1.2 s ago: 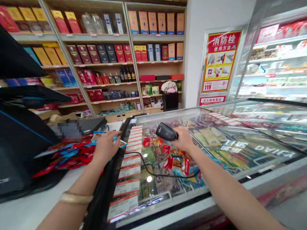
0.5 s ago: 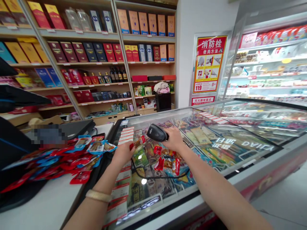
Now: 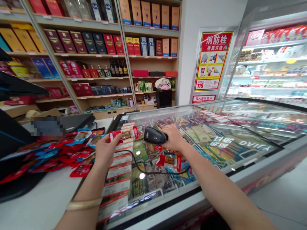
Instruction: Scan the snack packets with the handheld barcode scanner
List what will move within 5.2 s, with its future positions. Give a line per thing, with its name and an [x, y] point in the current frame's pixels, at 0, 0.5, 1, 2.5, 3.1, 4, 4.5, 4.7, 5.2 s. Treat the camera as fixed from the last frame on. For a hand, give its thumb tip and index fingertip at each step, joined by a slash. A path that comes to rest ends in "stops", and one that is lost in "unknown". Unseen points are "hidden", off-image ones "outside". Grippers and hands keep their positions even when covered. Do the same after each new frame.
black handheld barcode scanner: [155, 136] [154, 139] [157, 136] [161, 128] [155, 138] [157, 135] [161, 129] [163, 126] [163, 126]
red snack packet: [124, 134] [127, 136] [103, 133] hidden hidden hidden hidden hidden hidden
red snack packet: hidden hidden hidden [145, 147] [130, 136] [57, 133] [72, 136] hidden hidden
red snack packet: [169, 160] [169, 160] [169, 160] [169, 160] [169, 160] [169, 160] [169, 160] [169, 160] [162, 150]
left hand: [122, 134]/[119, 135] [125, 134]/[123, 134] [100, 131]/[100, 131] [138, 145]/[138, 149] [121, 138]/[118, 141] [42, 136]/[38, 145] [82, 133]/[80, 134] [139, 139]/[139, 138] [161, 153]/[165, 149]
right hand: [158, 144]/[158, 136] [157, 146]/[156, 138] [160, 142]/[160, 137] [161, 136]/[164, 131] [159, 145]/[160, 140] [160, 143]/[161, 138] [163, 136]/[165, 132] [166, 133]/[167, 130] [165, 133]/[167, 129]

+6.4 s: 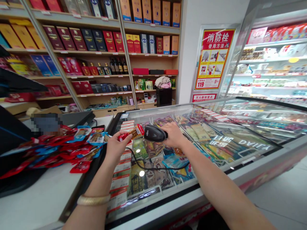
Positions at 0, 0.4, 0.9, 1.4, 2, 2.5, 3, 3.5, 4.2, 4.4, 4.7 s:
black handheld barcode scanner: [155, 134] [160, 128] [164, 123] [167, 120] [165, 121] [165, 123] [163, 124] [153, 133] [160, 130] stops
red snack packet: [131, 133] [74, 124] [60, 131] hidden hidden hidden hidden hidden hidden hidden hidden
clear packet of brown snack: [180, 151] [180, 151] [180, 151] [180, 151] [178, 146] [178, 146] [129, 133] [131, 135] [81, 126] [41, 125] [39, 134]
left hand: [133, 134]/[130, 134] [74, 130]/[76, 124] [66, 131]/[67, 127] [176, 151]/[174, 141] [178, 150]/[176, 140] [179, 155]/[175, 143] [134, 139]/[130, 135] [132, 140]/[129, 135] [80, 133]/[82, 127] [34, 133]/[42, 130] [34, 136]/[37, 134]
right hand: [160, 140]/[159, 134] [162, 135]/[162, 130] [166, 131]/[166, 126] [169, 126]/[170, 123] [167, 128]/[168, 123] [167, 130]/[168, 127] [164, 132]/[165, 128] [156, 141]/[157, 137] [162, 136]/[162, 132] [163, 137]/[163, 132] [164, 137]/[164, 134]

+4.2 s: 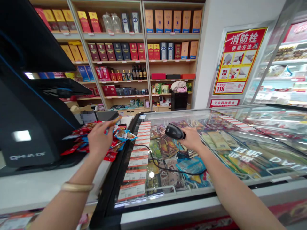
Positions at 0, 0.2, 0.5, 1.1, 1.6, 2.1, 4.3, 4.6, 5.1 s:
black handheld barcode scanner: [175, 132] [175, 133] [176, 134] [174, 140] [182, 145] [182, 144] [177, 128] [168, 139] [167, 140]
clear packet of brown snack: [113, 122] [88, 119] [85, 126] hidden hidden hidden hidden hidden hidden
red snack packet: [110, 156] [110, 156] [110, 156] [110, 156] [110, 156] [111, 156] [139, 132] [141, 135] [142, 136]
left hand: [112, 127]/[113, 123] [83, 125]/[87, 123] [82, 127]/[83, 125] [128, 152]/[134, 141] [111, 160]/[110, 153] [116, 158]/[114, 151] [139, 132]/[138, 135] [141, 134]/[139, 135] [142, 134]/[140, 137]
right hand: [178, 139]/[177, 134] [178, 139]/[178, 134] [179, 139]/[179, 136] [179, 144]/[177, 140] [188, 150]/[186, 145] [186, 150]/[185, 145] [181, 136]/[180, 130] [171, 146]/[172, 139] [173, 147]/[171, 141]

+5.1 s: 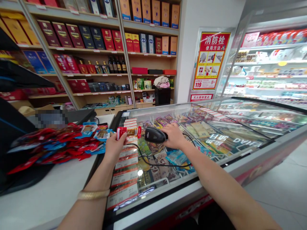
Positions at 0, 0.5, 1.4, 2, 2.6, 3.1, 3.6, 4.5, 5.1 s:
black handheld barcode scanner: [155, 135] [163, 126] [166, 125] [165, 125] [159, 133] [157, 136] [157, 136] [170, 126] [168, 126]
red snack packet: [129, 133] [139, 134] [148, 143] stops
blue snack packet: [110, 133] [110, 133] [110, 133] [112, 135] [126, 131] [130, 130] [131, 130] [157, 142] [157, 142]
blue snack packet: [102, 135] [102, 135] [102, 135] [102, 135] [102, 135] [102, 135] [102, 135] [102, 135] [121, 137]
left hand: [128, 132]/[126, 135] [138, 138]/[139, 137] [113, 139]/[103, 136] [107, 135]/[104, 134] [131, 136]/[125, 131] [134, 138]/[129, 132] [134, 138]/[131, 132] [127, 137]/[123, 131] [124, 140]/[121, 137]
right hand: [161, 141]/[160, 135] [165, 134]/[165, 128] [169, 131]/[169, 128] [168, 131]/[167, 127] [160, 140]/[162, 135] [160, 142]/[160, 137] [160, 141]/[160, 137] [173, 131]/[174, 128] [171, 131]/[172, 129]

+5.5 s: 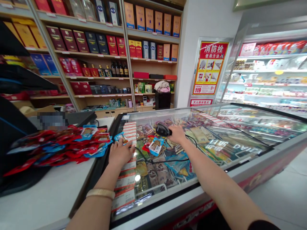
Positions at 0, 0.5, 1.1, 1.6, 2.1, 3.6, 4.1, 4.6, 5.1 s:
black handheld barcode scanner: [163, 130] [163, 131] [163, 131] [164, 129] [158, 133] [166, 128] [164, 129] [164, 128] [156, 135]
blue snack packet: [121, 139] [121, 139] [131, 136] [121, 137] [115, 139] [159, 150] stops
blue snack packet: [87, 133] [87, 133] [87, 133] [87, 133] [87, 133] [87, 133] [87, 133] [116, 130] [128, 137]
left hand: [132, 146]/[131, 142] [132, 146]/[132, 144] [125, 139]/[120, 136] [120, 139]/[117, 137] [127, 145]/[124, 141] [113, 141]/[112, 135] [104, 143]/[100, 140] [118, 136]/[109, 131] [129, 140]/[125, 136]
right hand: [167, 136]/[167, 132] [167, 137]/[166, 132] [166, 137]/[165, 131] [167, 135]/[166, 130] [161, 139]/[160, 133] [168, 134]/[168, 130] [167, 135]/[167, 130] [165, 135]/[165, 130] [157, 142]/[158, 136]

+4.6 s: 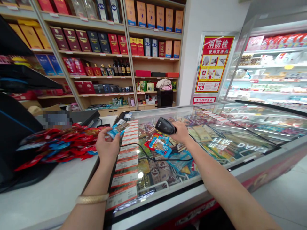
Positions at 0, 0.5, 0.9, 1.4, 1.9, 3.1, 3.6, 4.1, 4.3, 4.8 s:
black handheld barcode scanner: [166, 127] [158, 133] [158, 132] [168, 124] [167, 125] [161, 130] [155, 137] [160, 130] [168, 123] [169, 125]
blue snack packet: [118, 128] [129, 135] [131, 134] [153, 139] stops
red snack packet: hidden hidden hidden hidden [105, 137] [121, 131] [132, 133] [135, 133] [151, 134] [149, 135]
left hand: [120, 134]/[111, 129] [131, 138]/[127, 134] [132, 138]/[129, 135] [145, 149]/[153, 138] [122, 145]/[112, 137] [122, 134]/[115, 129] [128, 137]/[123, 131] [133, 137]/[131, 131] [145, 142]/[151, 136] [127, 142]/[126, 137]
right hand: [167, 133]/[167, 128] [159, 140]/[160, 135] [160, 139]/[160, 134] [169, 131]/[170, 127] [168, 132]/[169, 128] [162, 137]/[163, 132] [160, 143]/[156, 135] [163, 137]/[162, 131] [170, 131]/[170, 127] [170, 131]/[172, 128]

